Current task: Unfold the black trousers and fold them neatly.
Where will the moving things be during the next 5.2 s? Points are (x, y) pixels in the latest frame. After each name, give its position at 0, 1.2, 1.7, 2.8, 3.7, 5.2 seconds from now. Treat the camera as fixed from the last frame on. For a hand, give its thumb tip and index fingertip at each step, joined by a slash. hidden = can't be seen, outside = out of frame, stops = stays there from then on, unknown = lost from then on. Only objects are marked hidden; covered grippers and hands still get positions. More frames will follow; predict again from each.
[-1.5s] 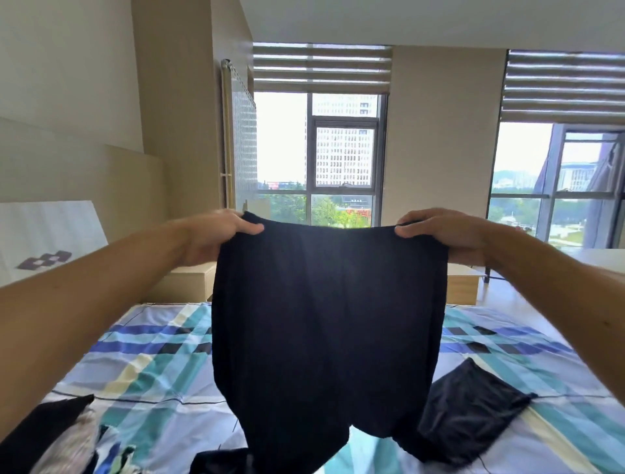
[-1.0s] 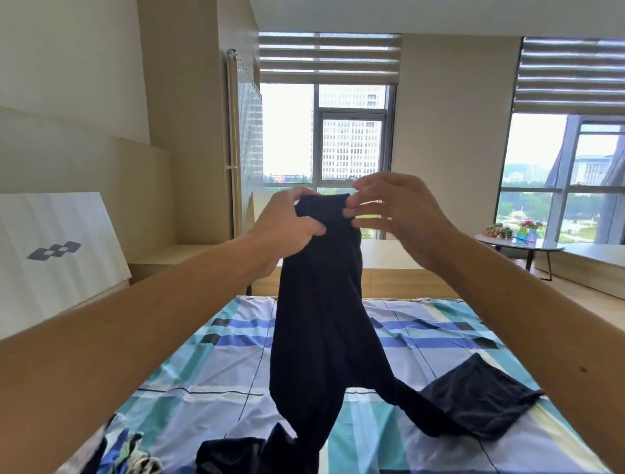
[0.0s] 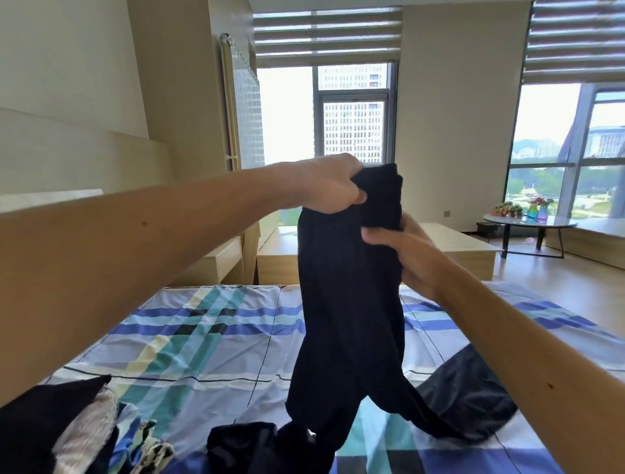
black trousers: (352, 327) (432, 254) (351, 472) (393, 417) (426, 442) (432, 439)
left hand: (364, 193)/(364, 198) (251, 211)/(237, 210) (176, 443)/(160, 418) (380, 403)/(373, 416) (405, 446)/(397, 465) (422, 428)/(415, 428)
right hand: (357, 237)/(355, 215) (398, 215)/(406, 216) outside/(361, 461) (460, 351)/(443, 346) (515, 402)/(522, 402) (548, 442)/(534, 421)

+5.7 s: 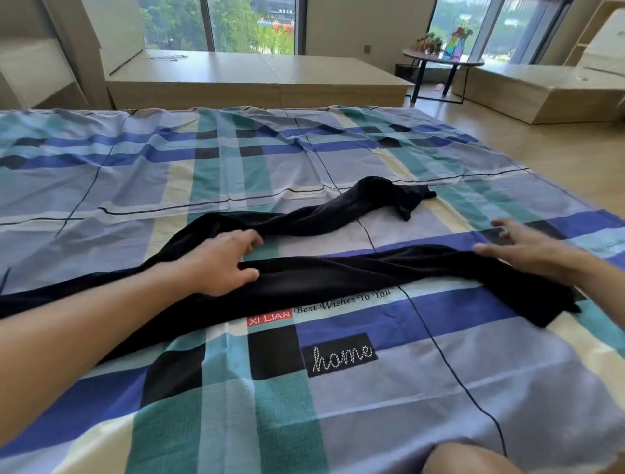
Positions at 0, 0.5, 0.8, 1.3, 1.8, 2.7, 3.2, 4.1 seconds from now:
black trousers: (283, 279) (346, 272) (364, 263) (356, 267) (351, 262) (344, 260) (312, 273) (324, 251)
left hand: (258, 272)/(259, 245) (343, 274)/(344, 249) (379, 230)/(369, 241) (375, 237)/(363, 249) (365, 238)/(353, 250) (361, 228)/(352, 236) (329, 220)/(327, 210) (286, 234)/(279, 214)
right hand: (474, 252)/(489, 228) (522, 268)/(516, 261) (550, 229)/(541, 233) (524, 258)/(519, 244) (501, 232)/(508, 236) (490, 227)/(496, 222) (495, 224)/(521, 207) (545, 186)/(542, 180)

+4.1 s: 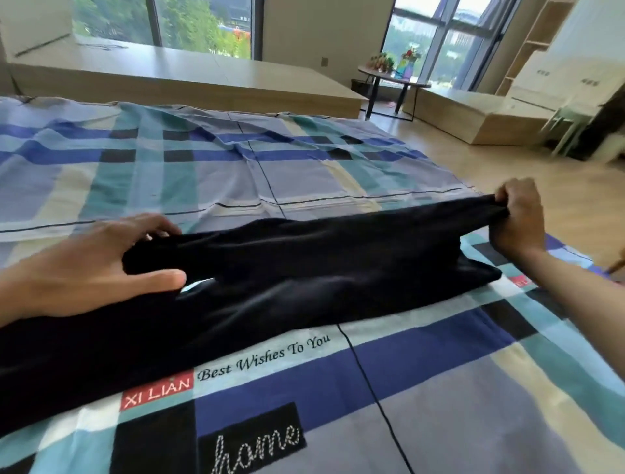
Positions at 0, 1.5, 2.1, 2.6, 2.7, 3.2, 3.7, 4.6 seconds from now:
black trousers: (249, 288) (292, 293) (285, 286) (256, 312) (215, 318) (47, 350) (92, 336) (4, 385)
left hand: (186, 272)/(184, 243) (284, 343)/(260, 325) (417, 300)/(409, 253) (280, 233)/(281, 243) (190, 209)/(210, 233) (185, 264)/(193, 250) (239, 348)/(235, 286) outside
right hand: (497, 209)/(495, 203) (486, 253)/(496, 249) (468, 239)/(479, 242) (391, 140)/(408, 124) (322, 152)/(340, 131) (223, 279)/(217, 272) (346, 328)/(332, 307) outside

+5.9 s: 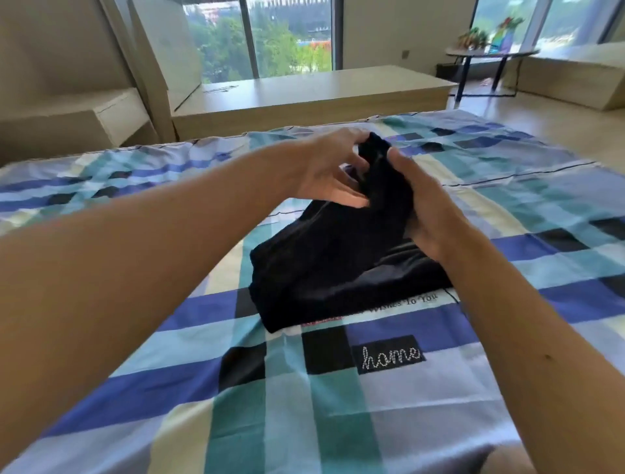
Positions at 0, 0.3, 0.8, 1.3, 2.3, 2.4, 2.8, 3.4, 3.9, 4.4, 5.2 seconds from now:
black trousers: (337, 249) (368, 272) (369, 266) (365, 268) (319, 282) (319, 282) (316, 280) (304, 307) (310, 318) (303, 304) (293, 309)
left hand: (371, 140)/(374, 171) (364, 248)/(363, 236) (373, 311)/(362, 258) (375, 284)/(375, 260) (328, 273)/(325, 240) (323, 283)/(316, 242) (293, 261)/(250, 248) (262, 250)/(230, 239) (337, 253)/(329, 264) (325, 239)/(315, 235) (293, 273)/(278, 298)
right hand: (382, 153)/(368, 166) (440, 226)/(465, 206) (386, 249)/(408, 217) (424, 247)/(458, 252) (346, 222)/(341, 204) (323, 254)/(329, 222) (340, 284)/(357, 235) (336, 283)/(333, 257) (371, 291)/(368, 285) (399, 309)/(390, 297) (340, 263)/(347, 292)

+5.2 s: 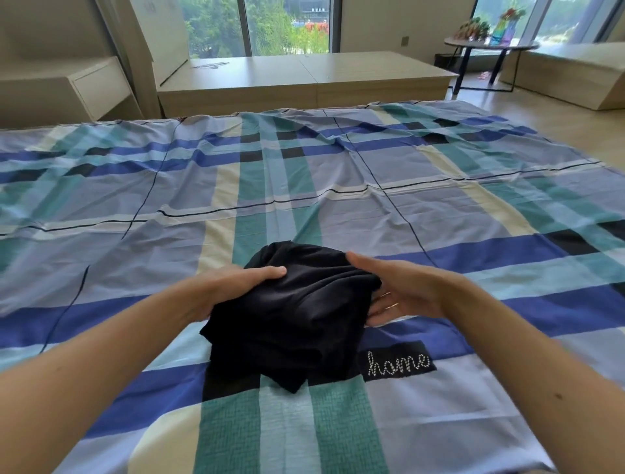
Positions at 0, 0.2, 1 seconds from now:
black trousers: (291, 313) (285, 315) outside
left hand: (290, 270)/(272, 297) (285, 289)/(283, 304) outside
right hand: (345, 262)/(349, 292) (312, 300)/(313, 268) outside

